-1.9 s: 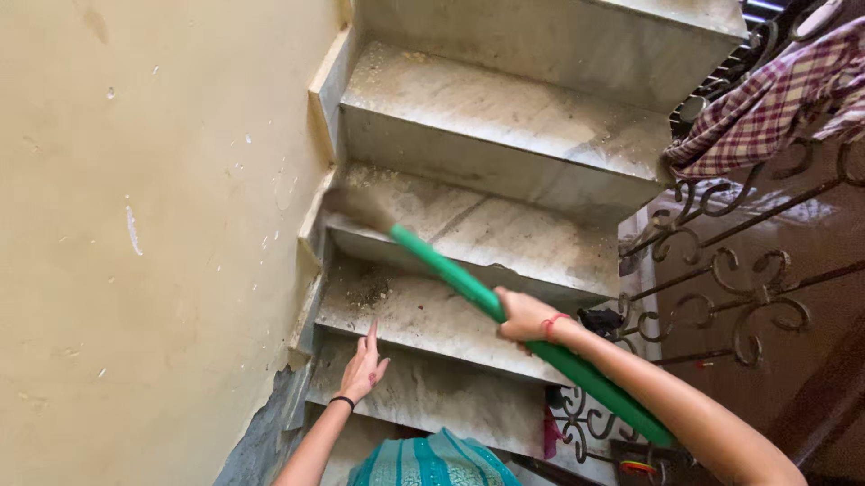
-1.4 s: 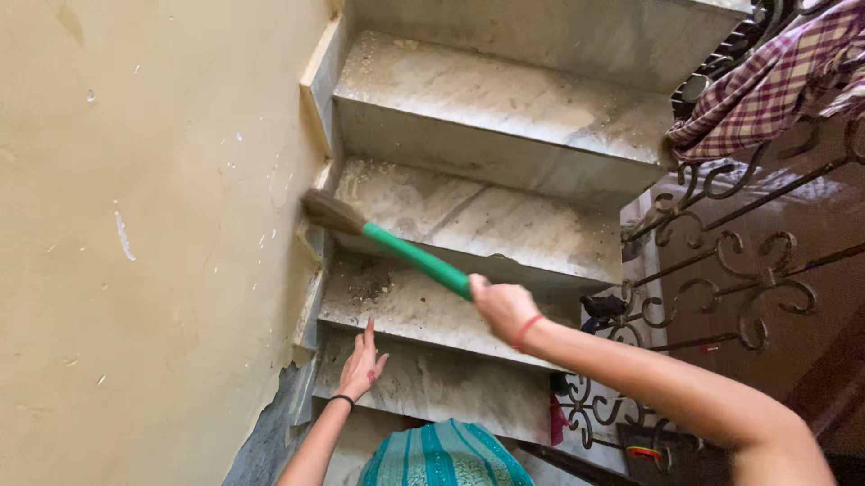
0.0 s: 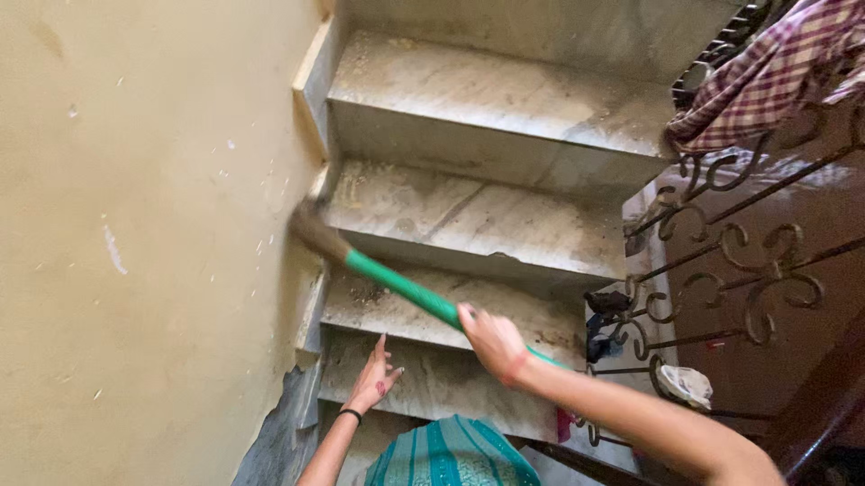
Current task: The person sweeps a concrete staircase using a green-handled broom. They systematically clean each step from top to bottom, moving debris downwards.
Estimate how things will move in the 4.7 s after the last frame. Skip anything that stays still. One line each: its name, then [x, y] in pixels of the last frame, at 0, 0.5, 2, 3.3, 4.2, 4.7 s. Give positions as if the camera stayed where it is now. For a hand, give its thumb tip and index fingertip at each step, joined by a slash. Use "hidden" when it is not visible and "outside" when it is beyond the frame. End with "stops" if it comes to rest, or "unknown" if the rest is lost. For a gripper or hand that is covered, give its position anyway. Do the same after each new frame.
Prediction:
green-handled grass broom: [422, 297] [455, 254] [437, 281] [432, 312] [448, 284] [407, 333]
left hand: [399, 371]/[380, 334] [402, 370]/[380, 333] [436, 314]/[428, 306] [452, 305]/[433, 299] [455, 282]/[432, 274] [423, 325]/[393, 317]
right hand: [479, 331]/[470, 310] [500, 278]/[496, 265] [469, 353]/[474, 330] [467, 381]/[479, 367] [479, 351]/[490, 335] [464, 369]/[472, 351]

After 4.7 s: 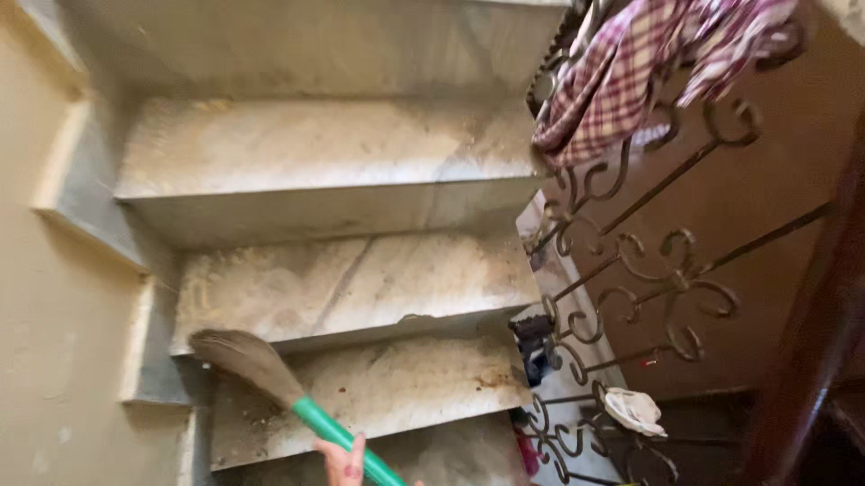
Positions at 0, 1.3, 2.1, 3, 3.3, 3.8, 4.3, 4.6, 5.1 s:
green-handled grass broom: [345, 441] [407, 405] [406, 362] [450, 364] [423, 406] [409, 397] [394, 364] [403, 423] [446, 396]
left hand: [364, 425]/[326, 422] [391, 468]/[387, 419] [393, 472]/[378, 421] [415, 469]/[399, 419] [390, 475]/[375, 425] [390, 470]/[374, 421] [397, 472]/[378, 423] [392, 485]/[376, 434] [418, 454]/[414, 407]
right hand: [424, 469]/[431, 439] [461, 449]/[448, 412] [446, 412]/[444, 383] [477, 413]/[485, 388] [476, 455]/[471, 425] [455, 448]/[454, 421] [425, 414]/[429, 390] [456, 475]/[449, 445] [482, 448]/[484, 419]

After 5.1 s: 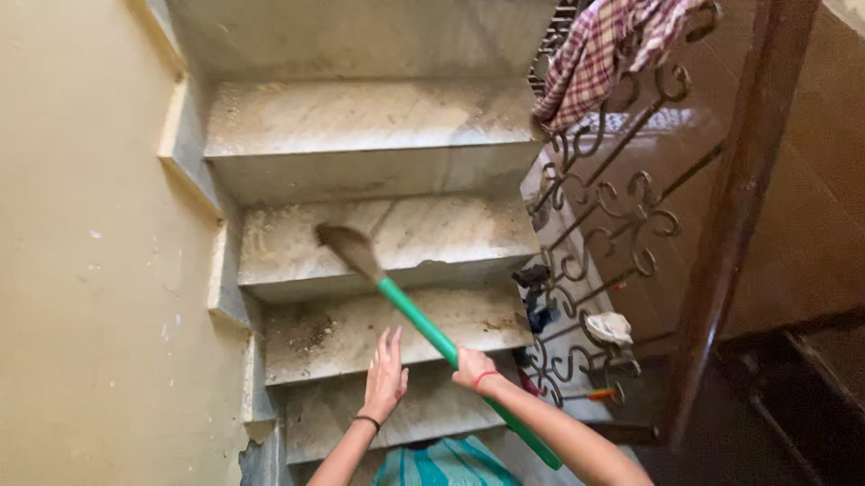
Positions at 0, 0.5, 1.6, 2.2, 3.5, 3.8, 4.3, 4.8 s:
green-handled grass broom: [427, 329] [490, 332] [484, 358] [485, 354] [482, 309] [420, 348] [417, 321] [376, 335]
left hand: [404, 368]/[398, 327] [478, 357]/[499, 335] [472, 390]/[485, 361] [447, 386]/[455, 353] [406, 395]/[405, 360] [405, 397]/[402, 363] [394, 410]/[383, 376] [400, 403]/[386, 370]
right hand: [458, 368]/[460, 346] [491, 402]/[499, 384] [516, 410]/[511, 392] [529, 409]/[519, 382] [532, 370]/[530, 350] [467, 387]/[464, 367] [462, 358]/[455, 337] [415, 378]/[415, 348]

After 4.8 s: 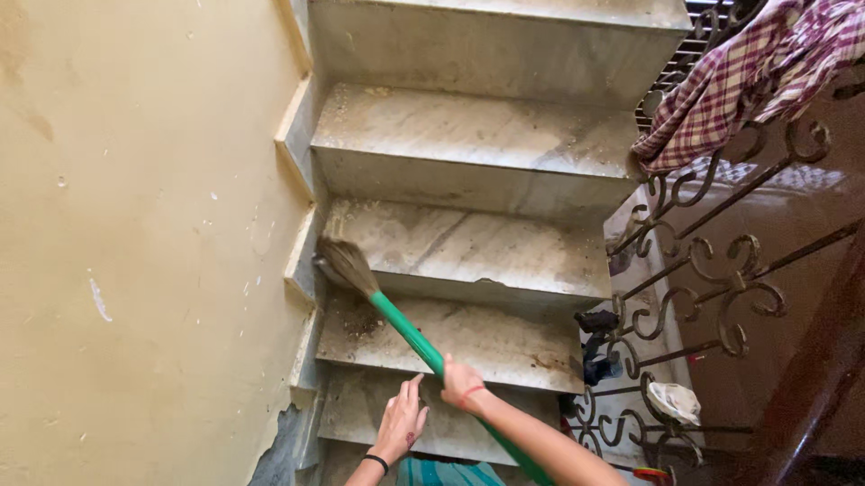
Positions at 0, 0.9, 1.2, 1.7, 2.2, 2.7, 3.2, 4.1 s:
green-handled grass broom: [416, 340] [410, 278] [420, 342] [475, 407] [512, 435] [555, 438] [514, 418] [528, 440]
dark clump of dust and hair: hidden hidden hidden [341, 275] [353, 285] [306, 264] [338, 311] [338, 311]
left hand: [425, 411]/[419, 376] [391, 404]/[387, 367] [403, 414]/[405, 381] [338, 320]/[348, 324] [351, 278]/[354, 276] [296, 251]/[294, 249] [299, 272]/[292, 246] [421, 420]/[425, 370]
right hand: [444, 392]/[450, 362] [438, 298]/[439, 285] [466, 386]/[460, 356] outside/[526, 450] outside/[576, 478] outside outside/[555, 475] outside/[536, 469]

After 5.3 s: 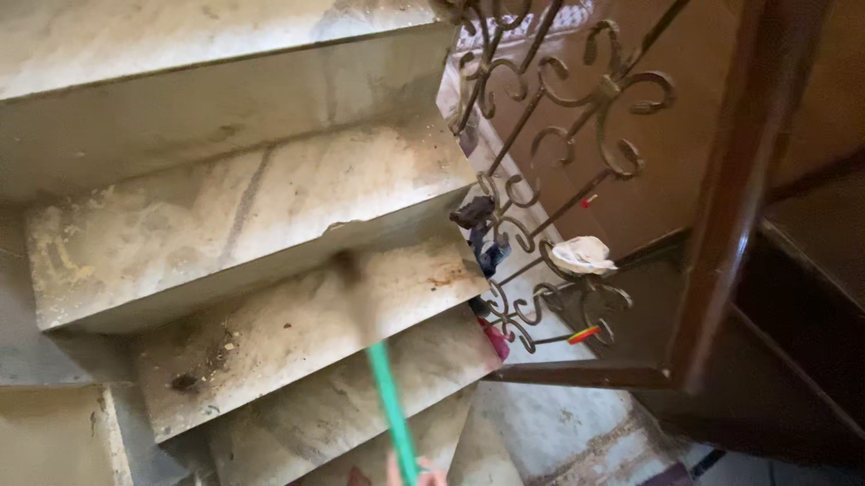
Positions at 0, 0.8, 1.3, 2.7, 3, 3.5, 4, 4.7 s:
green-handled grass broom: [393, 412] [403, 384] [362, 408] [404, 386] [275, 443] [440, 387] [350, 424] [385, 395]
left hand: [431, 443]/[413, 422] [430, 458]/[400, 413] [394, 470]/[363, 430] [427, 441]/[395, 405] outside/[267, 474] [455, 452]/[427, 414] [373, 469]/[344, 442] [415, 436]/[384, 414]
right hand: [413, 443]/[429, 408] [416, 466]/[437, 428] outside/[399, 444] [410, 466]/[429, 426] outside [439, 473]/[458, 436] outside/[378, 461] [410, 463]/[422, 423]

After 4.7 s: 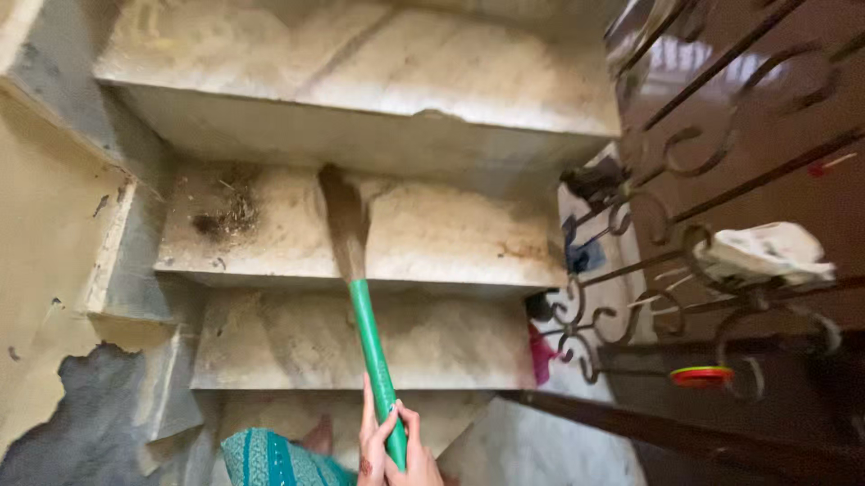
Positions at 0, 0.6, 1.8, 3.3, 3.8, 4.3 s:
green-handled grass broom: [374, 358] [428, 414] [404, 412] [317, 320] [321, 306] [310, 278]
dark clump of dust and hair: [204, 224] [204, 224] [204, 224] [157, 332] [252, 454] [252, 454]
left hand: [395, 408]/[367, 378] [456, 463]/[419, 429] [441, 448]/[396, 417] [387, 398]/[366, 382] [384, 389]/[364, 372] [385, 397]/[367, 379]
right hand: [384, 434]/[407, 397] outside/[431, 462] outside/[441, 439] [349, 334]/[314, 304] [328, 316]/[294, 291] [317, 291]/[285, 270]

